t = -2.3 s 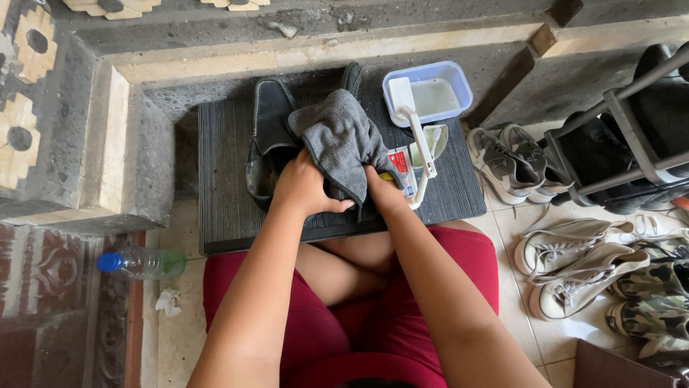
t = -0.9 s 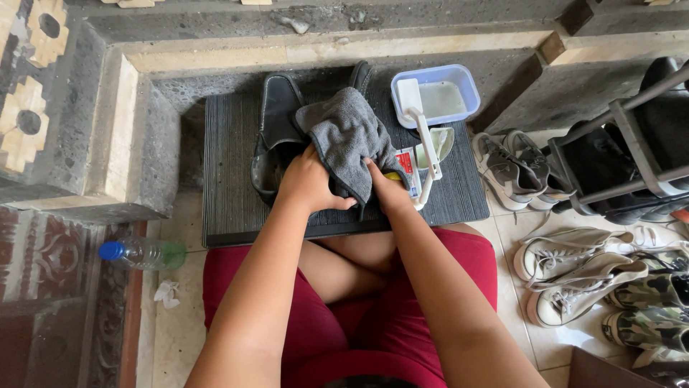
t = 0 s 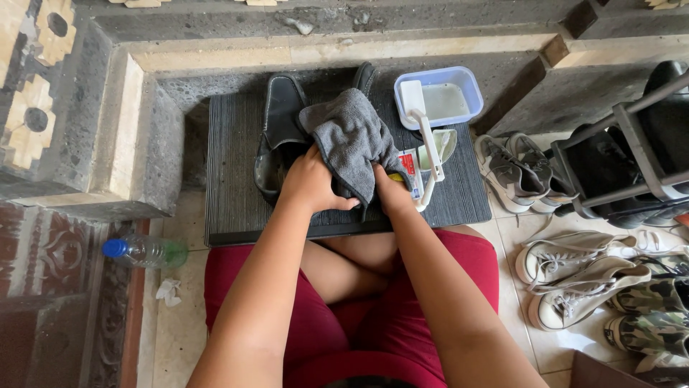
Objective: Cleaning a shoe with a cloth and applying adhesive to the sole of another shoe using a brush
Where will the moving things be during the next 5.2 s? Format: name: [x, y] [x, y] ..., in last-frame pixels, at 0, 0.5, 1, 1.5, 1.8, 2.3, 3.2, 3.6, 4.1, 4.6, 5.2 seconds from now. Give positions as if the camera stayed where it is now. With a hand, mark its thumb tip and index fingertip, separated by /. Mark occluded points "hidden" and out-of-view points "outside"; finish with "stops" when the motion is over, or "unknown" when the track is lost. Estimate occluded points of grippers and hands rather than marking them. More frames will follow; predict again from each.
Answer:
grey and yellow cloth: [352, 139] [352, 139] [351, 139] [352, 139] [351, 139] [350, 163] [352, 96] [357, 110] [354, 132] stops
black leather loafer: [354, 135] [354, 135] [353, 134] [354, 135] [353, 134] [362, 130] [347, 147] [348, 143] [352, 141] [358, 139] [357, 138]
right hand: [368, 166]/[388, 180] [369, 165]/[387, 180] [368, 166]/[387, 180] [369, 164]/[387, 180] [368, 164]/[387, 180] [347, 182]/[373, 174] [319, 96]/[340, 93] [345, 128]/[368, 126] [361, 161]/[387, 180] [385, 167]/[391, 179] [386, 185]/[390, 170]

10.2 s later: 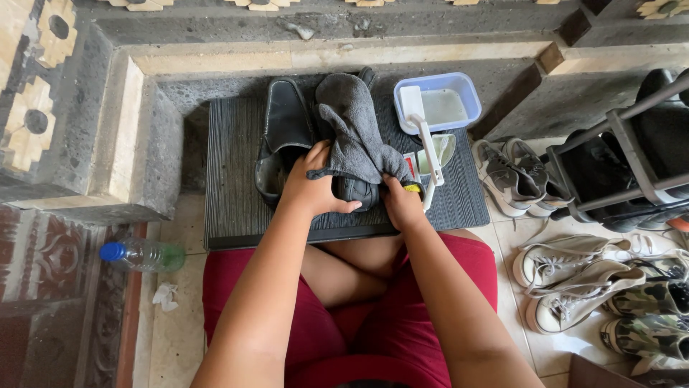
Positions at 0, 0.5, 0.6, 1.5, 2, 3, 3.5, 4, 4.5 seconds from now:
left hand: [357, 212]/[342, 151] [357, 211]/[342, 151] [357, 210]/[342, 151] [356, 210]/[342, 151] [356, 211]/[341, 151] [356, 210]/[342, 151] [355, 210]/[343, 152] [356, 209]/[343, 150] [358, 201]/[341, 166]
right hand: [393, 198]/[387, 182] [387, 183]/[389, 176] [387, 183]/[389, 176] [389, 190]/[389, 178] [391, 192]/[388, 179] [381, 174]/[385, 183] [387, 175]/[387, 176] [380, 175]/[391, 182] [327, 167]/[344, 163]

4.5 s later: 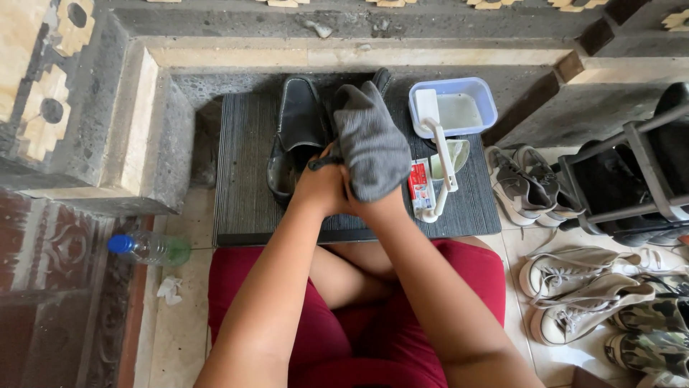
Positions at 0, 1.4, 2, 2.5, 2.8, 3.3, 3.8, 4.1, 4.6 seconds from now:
grey and yellow cloth: [368, 142] [352, 98] [313, 117] [319, 127] [331, 137] [377, 144] [364, 150] [341, 156] [327, 112]
black leather loafer: [297, 136] [301, 134] [301, 134] [299, 134] [307, 139] [319, 137] [318, 132] [315, 129] [314, 147]
left hand: [372, 205]/[355, 168] [292, 136]/[280, 137] [278, 110]/[285, 133] [264, 119]/[281, 140] [247, 125]/[286, 138] [334, 182]/[314, 168] [329, 184]/[325, 174] [320, 192]/[327, 187] [317, 187]/[326, 198]
right hand: [342, 169]/[358, 165] [331, 105]/[336, 108] [278, 133]/[287, 108] [284, 141]/[299, 133] [318, 163]/[323, 158] [422, 125]/[389, 113] [356, 163]/[366, 153] [303, 192]/[308, 141] [289, 107]/[300, 75]

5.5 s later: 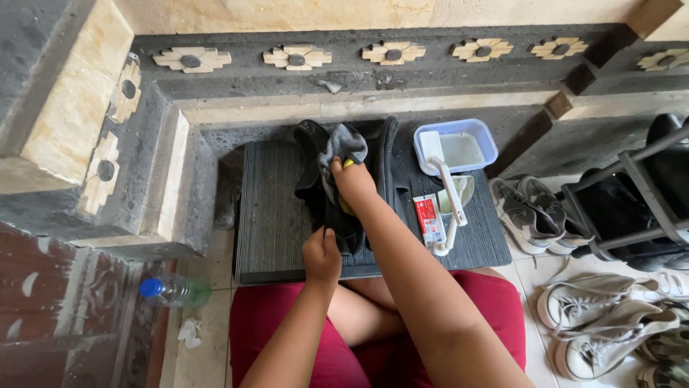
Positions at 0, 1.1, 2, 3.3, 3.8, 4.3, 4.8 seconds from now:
grey and yellow cloth: [342, 162] [355, 214] stops
left hand: [327, 230]/[336, 233] [318, 232]/[328, 227] stops
right hand: [338, 175]/[338, 161] [352, 231]/[363, 204] [346, 231]/[359, 213] [345, 232]/[358, 216] [352, 235]/[368, 204] stops

